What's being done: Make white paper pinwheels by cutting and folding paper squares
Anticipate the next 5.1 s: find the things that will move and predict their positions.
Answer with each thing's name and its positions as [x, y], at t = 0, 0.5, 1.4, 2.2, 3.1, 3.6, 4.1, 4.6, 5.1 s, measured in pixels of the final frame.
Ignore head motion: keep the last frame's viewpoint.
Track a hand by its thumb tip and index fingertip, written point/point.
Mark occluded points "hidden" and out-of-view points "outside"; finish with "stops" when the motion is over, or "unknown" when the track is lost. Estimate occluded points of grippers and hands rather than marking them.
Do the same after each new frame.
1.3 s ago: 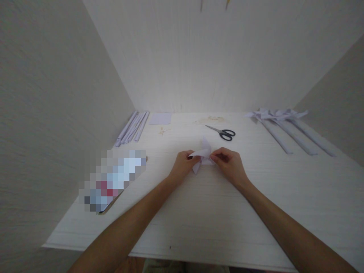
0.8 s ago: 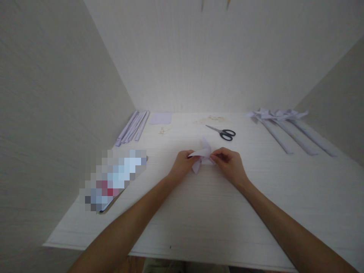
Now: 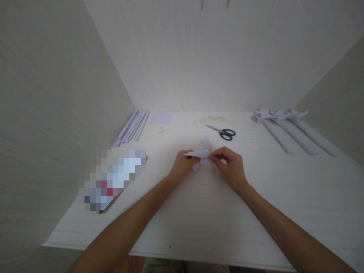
left hand: [201, 156]/[198, 161] [201, 156]/[200, 160] [199, 155]/[200, 160] [201, 155]/[201, 161] [199, 156]/[199, 162] [200, 158]/[200, 164] [201, 159]/[203, 161] [200, 156]/[210, 157] [202, 155]/[206, 156]

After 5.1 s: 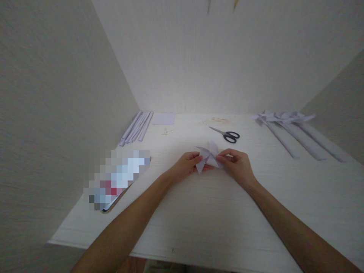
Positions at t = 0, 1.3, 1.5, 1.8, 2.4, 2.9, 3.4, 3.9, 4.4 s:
left hand: [206, 157]/[210, 158] [205, 153]/[211, 163] [204, 153]/[211, 166] [203, 152]/[205, 166] [204, 153]/[207, 165] [206, 154]/[208, 164] [207, 155]/[213, 162] [207, 155]/[212, 158] [204, 153]/[209, 160]

